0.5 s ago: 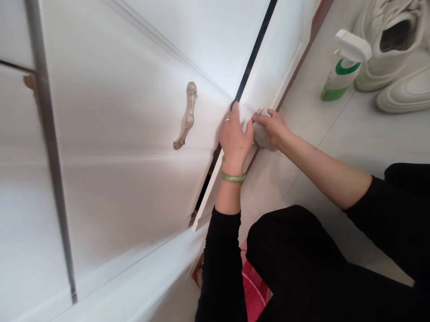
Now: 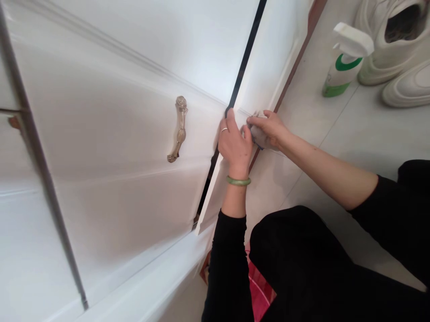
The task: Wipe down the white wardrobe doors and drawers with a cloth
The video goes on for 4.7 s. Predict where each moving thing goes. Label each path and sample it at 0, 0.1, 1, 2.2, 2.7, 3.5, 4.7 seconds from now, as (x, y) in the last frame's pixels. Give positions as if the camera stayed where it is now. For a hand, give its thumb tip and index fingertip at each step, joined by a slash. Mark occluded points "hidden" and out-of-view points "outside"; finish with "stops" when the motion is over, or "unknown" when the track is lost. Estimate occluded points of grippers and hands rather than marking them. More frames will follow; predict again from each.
grey cloth with blue trim: (259, 132) (259, 132) hidden (262, 146) (245, 150) (243, 143) (251, 140)
white tilt-out drawer with metal handle: (252, 121) (252, 121) (252, 122) (247, 147) (249, 148) (250, 145) (250, 139)
left hand: (248, 120)/(231, 109) (248, 119)/(231, 109) (244, 125)/(233, 108) (219, 146)/(223, 131) (224, 148)/(225, 130) (235, 134)/(236, 140) (240, 148)/(229, 133)

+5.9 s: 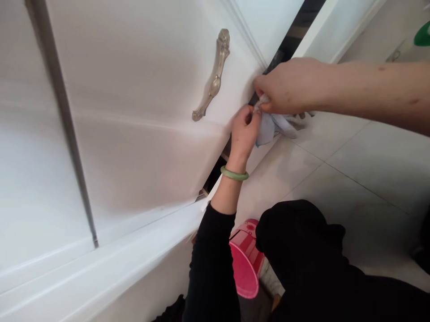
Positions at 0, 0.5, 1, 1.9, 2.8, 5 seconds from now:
grey cloth with blue trim: (270, 126) (270, 133) (272, 133) (288, 82) (310, 56) (281, 124)
left hand: (258, 112)/(256, 122) (260, 118)/(260, 122) (261, 116)/(259, 121) (234, 119)/(245, 110) (247, 119)/(256, 111) (266, 121)/(257, 104)
right hand: (260, 112)/(266, 104) (262, 116)/(266, 114) (263, 117)/(266, 114) (259, 120)/(255, 111) (298, 71)/(280, 72) (275, 116)/(273, 118)

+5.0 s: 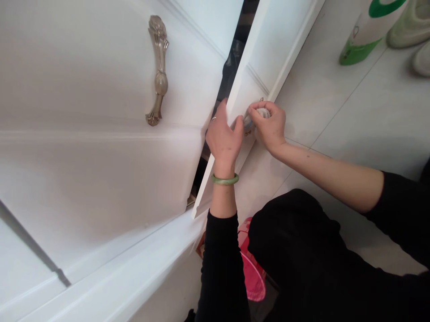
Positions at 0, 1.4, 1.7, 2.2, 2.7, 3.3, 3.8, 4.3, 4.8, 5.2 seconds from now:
grey cloth with blue trim: (258, 116) (259, 114) (261, 111) (259, 114) (259, 114) (263, 131) (265, 143) (267, 152) stops
white tilt-out drawer with metal handle: (252, 107) (251, 107) (251, 105) (251, 106) (252, 105) (255, 116) stops
left hand: (240, 115)/(229, 99) (244, 112)/(231, 98) (244, 112)/(230, 99) (243, 112)/(230, 99) (244, 112)/(230, 99) (247, 142)/(254, 134) (246, 133)/(248, 127) (260, 143)/(244, 133) (248, 128)/(254, 132) (253, 130)/(249, 126)
right hand: (250, 108)/(250, 111) (249, 105)/(250, 110) (249, 104)/(250, 109) (250, 106)/(251, 112) (248, 107)/(249, 112) (248, 115)/(257, 118) (258, 137)/(259, 139) (253, 133)/(259, 137) (252, 136)/(259, 140) (250, 134)/(253, 135)

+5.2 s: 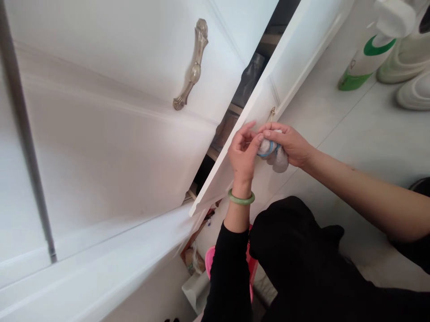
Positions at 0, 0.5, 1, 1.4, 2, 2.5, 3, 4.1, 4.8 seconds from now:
grey cloth with blue trim: (273, 151) (272, 148) (275, 143) (276, 143) (231, 252) (224, 274) (217, 279) (214, 311) (204, 294)
left hand: (263, 129)/(258, 126) (259, 133)/(258, 134) (248, 144)/(246, 151) (208, 228)/(208, 230) (224, 269)/(225, 271) (236, 275)/(233, 272) (237, 274)/(238, 270) (213, 308)/(209, 317) (209, 300)/(206, 302)
right hand: (261, 131)/(261, 135) (256, 130)/(264, 135) (270, 113)/(269, 122) (270, 117)/(271, 113) (215, 252)/(218, 248) (219, 276)/(214, 280) (207, 285)/(207, 283) (206, 240)/(208, 236) (216, 227)/(219, 225)

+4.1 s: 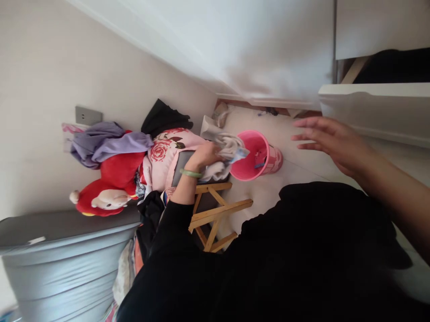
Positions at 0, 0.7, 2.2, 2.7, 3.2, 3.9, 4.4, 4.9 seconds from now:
grey cloth with blue trim: (224, 154) (228, 141) hidden hidden (402, 155) (271, 140) outside hidden
white tilt-out drawer with metal handle: (383, 109) (383, 109) (383, 109) (383, 109) (383, 109) (383, 109) (383, 109) outside
pink plastic bin: (255, 157) (255, 157) (255, 157) (255, 157) (264, 149) (264, 133) stops
small blue and white scrap: (261, 114) (261, 114) (260, 113) (261, 163) (261, 163) hidden hidden hidden
left hand: (225, 153)/(219, 152) (228, 147)/(224, 145) (264, 107)/(261, 110) unknown
right hand: (299, 129)/(296, 126) (321, 135)/(314, 135) unknown

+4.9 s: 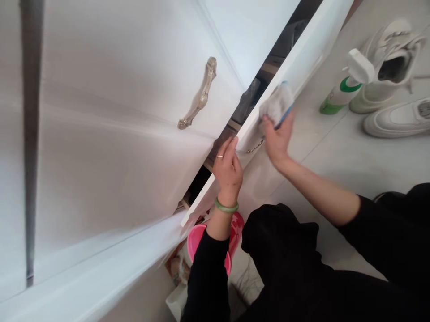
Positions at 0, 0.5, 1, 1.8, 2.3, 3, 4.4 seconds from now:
grey cloth with blue trim: (247, 158) (273, 121) (274, 124) (240, 180) (240, 168) (239, 151) (267, 157)
white tilt-out drawer with metal handle: (259, 131) (252, 138) (254, 139) (253, 135) (252, 134) (244, 129) (243, 130)
left hand: (233, 150)/(238, 137) (226, 152)/(224, 132) (231, 152)/(227, 135) (230, 153)/(231, 142) (227, 159)/(233, 159) (225, 155)/(228, 151) (240, 152)/(243, 148)

